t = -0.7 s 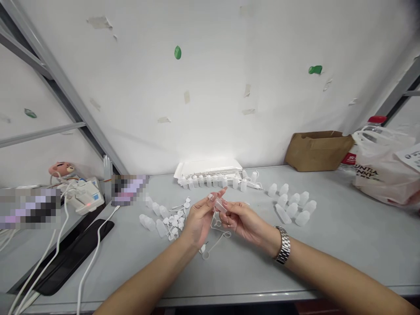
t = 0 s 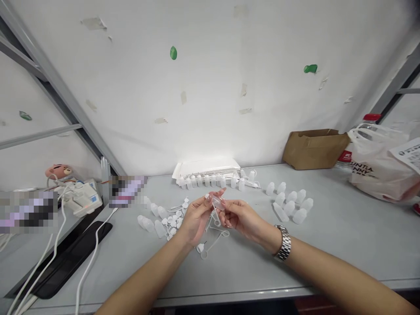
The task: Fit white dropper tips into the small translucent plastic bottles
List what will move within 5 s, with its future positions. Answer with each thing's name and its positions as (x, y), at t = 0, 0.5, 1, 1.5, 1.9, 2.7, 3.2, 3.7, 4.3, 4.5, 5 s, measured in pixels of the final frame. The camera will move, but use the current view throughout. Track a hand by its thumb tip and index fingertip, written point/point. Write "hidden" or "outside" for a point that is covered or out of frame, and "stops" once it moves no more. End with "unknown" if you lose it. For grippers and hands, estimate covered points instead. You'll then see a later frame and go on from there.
thin white plastic tether with ring: (211, 215) (208, 209) (212, 215) (209, 213) hidden hidden hidden hidden (218, 189) (219, 188) (223, 190)
left hand: (212, 195)/(220, 196) (207, 192)/(215, 190) (214, 196)/(222, 203) (208, 193)/(213, 192) (211, 194)/(221, 202) (209, 193)/(216, 198) (209, 194)/(217, 196) (213, 194)/(224, 198) (205, 189)/(220, 193) (213, 195)/(221, 196) (215, 194)/(224, 211)
right hand: (222, 199)/(223, 216) (221, 200)/(221, 215) (219, 213)/(220, 215) (215, 211)/(216, 208) (218, 208)/(221, 223) (223, 202)/(229, 222) (218, 209)/(216, 206) (224, 199)/(220, 212) (219, 201)/(218, 210) (219, 207)/(219, 210) (222, 206)/(227, 218)

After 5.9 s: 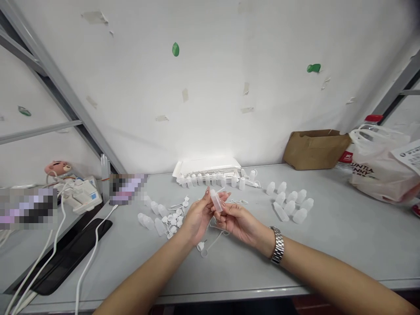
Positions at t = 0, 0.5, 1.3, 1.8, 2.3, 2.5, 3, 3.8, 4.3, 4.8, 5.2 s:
small translucent plastic bottle: (216, 200) (222, 193) (227, 188) (223, 195) (221, 201) (222, 202) (222, 202) (222, 198) (223, 199) stops
white dropper tip: hidden hidden (209, 214) (206, 198) (210, 199) (211, 201) (211, 201) (210, 199) (214, 200) stops
thin white plastic tether with ring: (220, 190) hidden hidden hidden (216, 188) (215, 189) (215, 189) (212, 189) (214, 190) (210, 190) (214, 193)
left hand: (212, 190)/(224, 196) (194, 181)/(208, 185) (211, 219)/(208, 215) (209, 200)/(207, 197) (210, 199)/(212, 198) (211, 201)/(211, 211) (206, 203)/(210, 214) (203, 201)/(209, 211) (213, 204)/(213, 212) (210, 205)/(215, 205) (211, 204)/(213, 203)
right hand: (220, 205)/(218, 211) (229, 196)/(223, 203) (233, 192)/(227, 197) (226, 198)/(225, 196) (225, 205)/(223, 199) (228, 205)/(223, 198) (229, 206)/(224, 200) (227, 197)/(226, 201) (229, 193)/(231, 203) (227, 203)/(226, 204) (224, 204)/(223, 202)

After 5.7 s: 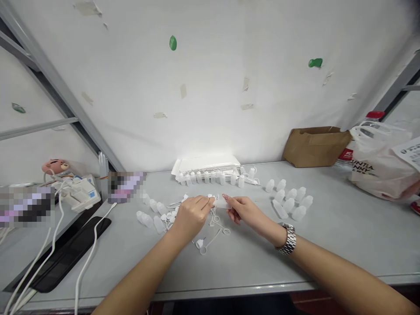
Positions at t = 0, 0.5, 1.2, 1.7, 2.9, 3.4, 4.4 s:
small translucent plastic bottle: (221, 202) (230, 183) (226, 188) (225, 192) (223, 197) (223, 199) (214, 181)
white dropper tip: (217, 191) (223, 181) (219, 187) (217, 191) (215, 196) (214, 198) hidden
left hand: (208, 203)/(215, 202) (214, 193)/(219, 193) (204, 187)/(211, 191) (206, 191)/(206, 185) (205, 197)/(209, 191) (206, 200)/(214, 197) (201, 196)/(197, 203)
right hand: (223, 195)/(230, 215) (239, 181)/(236, 189) (236, 191)/(233, 189) (236, 195)/(232, 191) (235, 199)/(230, 194) (231, 201)/(227, 197) (211, 187)/(217, 189)

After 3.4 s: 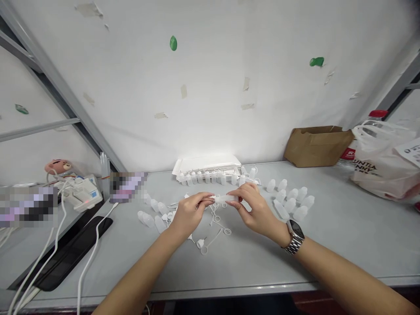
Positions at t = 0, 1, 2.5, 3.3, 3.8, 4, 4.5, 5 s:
small translucent plastic bottle: (223, 199) (214, 181) (203, 182) stops
small translucent plastic bottle: (282, 209) (282, 209) (275, 207) (226, 194) (225, 195) (227, 193) (223, 199) (221, 199)
thin white plastic tether with ring: hidden hidden hidden (212, 202) (204, 197) (206, 199) (207, 198) (214, 203)
left hand: (207, 200)/(214, 197) (202, 196)/(198, 203) (202, 202)/(209, 201) (210, 202)/(212, 205) (205, 192)/(204, 191) (205, 194)/(205, 194) (203, 200)/(207, 193) (209, 199)/(216, 198)
right hand: (232, 201)/(228, 198) (211, 187)/(217, 189) (279, 208)/(281, 214) (224, 195)/(225, 196) (226, 196)/(224, 199) (227, 194)/(227, 198) (224, 198)/(225, 202) (223, 202)/(222, 203)

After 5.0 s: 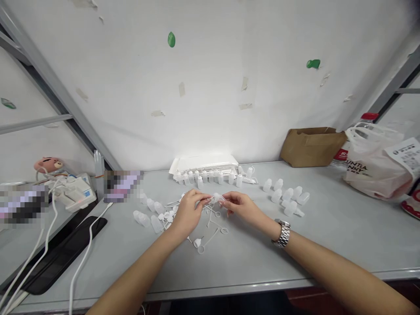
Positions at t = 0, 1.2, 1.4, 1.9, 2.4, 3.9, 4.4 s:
thin white plastic tether with ring: (211, 202) (210, 204) (211, 208) (211, 209) (211, 212) stops
left hand: (207, 198)/(213, 197) (207, 189)/(206, 189) (208, 191)/(209, 188) stops

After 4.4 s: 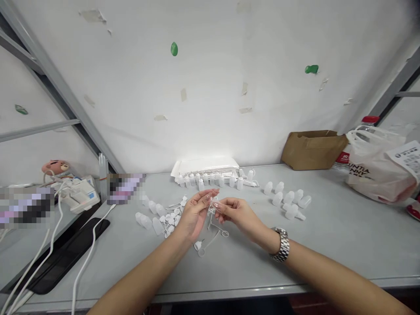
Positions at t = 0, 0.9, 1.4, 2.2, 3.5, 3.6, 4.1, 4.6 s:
thin white plastic tether with ring: (211, 216) (215, 192) (212, 215) (217, 215) (221, 185) stops
left hand: (211, 195)/(212, 191) (209, 193)/(212, 186) (211, 194)/(212, 193) (215, 197)/(215, 194) (203, 199)/(201, 194) (203, 199)/(204, 195) (205, 198)/(209, 196) (209, 199)/(211, 196)
right hand: (215, 204)/(216, 211) (222, 203)/(225, 219) (217, 206)/(219, 214) (220, 204)/(223, 217) (224, 196)/(222, 210) stops

